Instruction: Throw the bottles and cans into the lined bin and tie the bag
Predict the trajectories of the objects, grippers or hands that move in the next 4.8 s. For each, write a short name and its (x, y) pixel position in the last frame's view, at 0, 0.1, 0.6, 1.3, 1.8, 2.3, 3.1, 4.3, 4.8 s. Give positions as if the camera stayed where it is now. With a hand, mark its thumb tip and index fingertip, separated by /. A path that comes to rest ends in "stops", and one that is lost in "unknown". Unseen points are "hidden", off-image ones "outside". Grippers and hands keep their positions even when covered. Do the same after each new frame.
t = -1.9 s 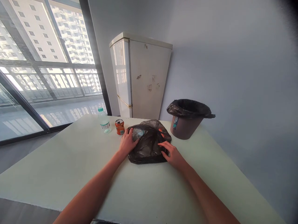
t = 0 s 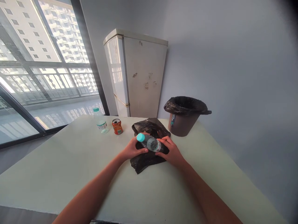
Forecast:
clear plastic bottle with teal cap: (150, 143) (150, 143) (101, 123) (90, 130) (86, 131) (88, 134) stops
orange drink can: (158, 130) (158, 130) (158, 130) (158, 130) (158, 130) (158, 130) (158, 130) (162, 133) (166, 141)
left hand: (148, 151)/(150, 136) (147, 150)/(149, 136) (94, 120)/(93, 113) (92, 122)/(81, 118) (89, 122)/(79, 118) (88, 123)/(79, 119) (90, 121)/(76, 119) (156, 154)/(153, 158) (155, 152)/(158, 146)
right hand: (156, 152)/(157, 140) (156, 153)/(156, 140) (159, 152)/(156, 150) (159, 152)/(155, 150) (159, 152)/(155, 150) (159, 152)/(155, 150) (162, 148)/(158, 146) (165, 141)/(169, 137) (162, 142)/(168, 136)

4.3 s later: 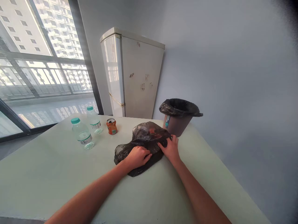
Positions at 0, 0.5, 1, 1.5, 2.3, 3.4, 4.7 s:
black plastic bag: (143, 146) (141, 149) (138, 152) (138, 155) (144, 151) (142, 165) (140, 162)
orange drink can: (157, 134) (160, 141) (152, 144) (153, 144) (106, 135) (108, 138) (108, 138)
left hand: (151, 155)/(147, 158) (150, 153)/(153, 146) (149, 149)/(148, 135) (151, 151)/(148, 137) (110, 134)/(105, 128) (135, 147)/(141, 145) (136, 141)/(139, 136)
right hand: (159, 142)/(163, 138) (156, 142)/(163, 137) (155, 147)/(156, 140) (165, 137)/(154, 140) (165, 144)/(163, 143) (177, 149)/(161, 155) (164, 150)/(159, 148)

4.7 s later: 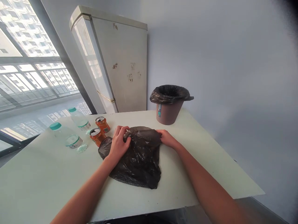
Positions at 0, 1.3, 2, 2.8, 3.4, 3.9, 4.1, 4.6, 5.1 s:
black plastic bag: (135, 156) (141, 137) (121, 141) (145, 144) (156, 140) (146, 149) (155, 143) (164, 139) (162, 139)
left hand: (127, 137)/(130, 130) (126, 134)/(126, 129) (143, 146)/(139, 155) (137, 144)/(139, 145) (138, 145)/(138, 149) (149, 156)/(150, 150) (144, 151)/(144, 153) (145, 151)/(144, 153) (141, 147)/(139, 151)
right hand: (158, 140)/(153, 138) (163, 124)/(164, 125) (140, 157)/(139, 161) (168, 137)/(160, 134) (179, 119)/(178, 134) (156, 134)/(159, 147) (173, 121)/(174, 136) (189, 117)/(189, 126) (188, 117)/(190, 128)

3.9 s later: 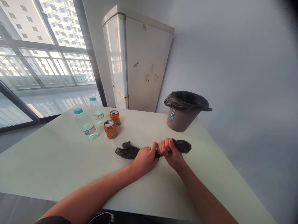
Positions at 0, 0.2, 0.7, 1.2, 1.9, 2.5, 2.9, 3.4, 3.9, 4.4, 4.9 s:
black plastic bag: (156, 150) (165, 147) (174, 144) (172, 144) (157, 151) (160, 138) (164, 145) (152, 158) (156, 151) (152, 139) (158, 148)
left hand: (156, 157)/(158, 151) (151, 152)/(151, 153) (153, 152)/(151, 153) (150, 147)/(146, 151) (158, 154)/(154, 156) (154, 146)/(153, 151) (162, 152)/(155, 157) (154, 140)/(162, 158) (158, 161)/(160, 159) (155, 146)/(153, 148) (162, 159)/(154, 161)
right hand: (170, 137)/(170, 151) (189, 129)/(186, 143) (204, 127)/(203, 137) (204, 127)/(204, 139) (192, 128)/(187, 140) (165, 135)/(158, 134) (169, 131)/(169, 133) (162, 142)/(158, 142) (166, 133)/(168, 130) (165, 136)/(168, 125) (158, 137)/(156, 141)

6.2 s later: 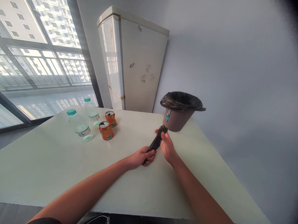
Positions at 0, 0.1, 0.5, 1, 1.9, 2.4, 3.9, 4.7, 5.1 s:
black plastic bag: (156, 144) (155, 142) (152, 150) (151, 154) (151, 146) stops
left hand: (156, 151)/(150, 155) (156, 150)/(150, 155) (150, 141)/(155, 153) (155, 159)/(157, 154) (155, 148)/(150, 153) (156, 150)/(150, 153) (153, 148)/(149, 152) stops
right hand: (164, 133)/(160, 130) (156, 136)/(152, 133) (157, 142)/(151, 140) (152, 145)/(147, 144) (152, 138)/(153, 143) (150, 141)/(155, 147) (150, 141)/(149, 139) (151, 143)/(147, 141) (150, 143)/(147, 145)

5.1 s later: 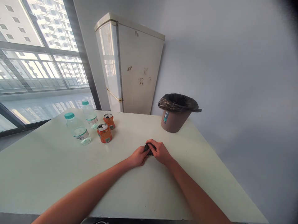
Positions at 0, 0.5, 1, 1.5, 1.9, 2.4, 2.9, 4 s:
black plastic bag: (150, 149) (150, 149) (150, 149) (150, 149) (159, 149) (198, 161) (190, 158) (178, 164)
small bin with black liner: (176, 112) (176, 112) (176, 112) (176, 112) (176, 112) (176, 112) (176, 112) (147, 122)
left hand: (152, 148)/(146, 155) (152, 148)/(146, 155) (152, 148)/(146, 156) (152, 148)/(146, 156) (152, 148)/(150, 146) (152, 148)/(150, 151) (146, 147)/(136, 152) (141, 189)/(133, 178)
right hand: (149, 145)/(146, 147) (149, 145)/(147, 147) (149, 145)/(147, 147) (149, 145)/(147, 147) (159, 142)/(161, 142) (200, 150)/(197, 148) (187, 151)/(192, 144) (143, 125)/(141, 122)

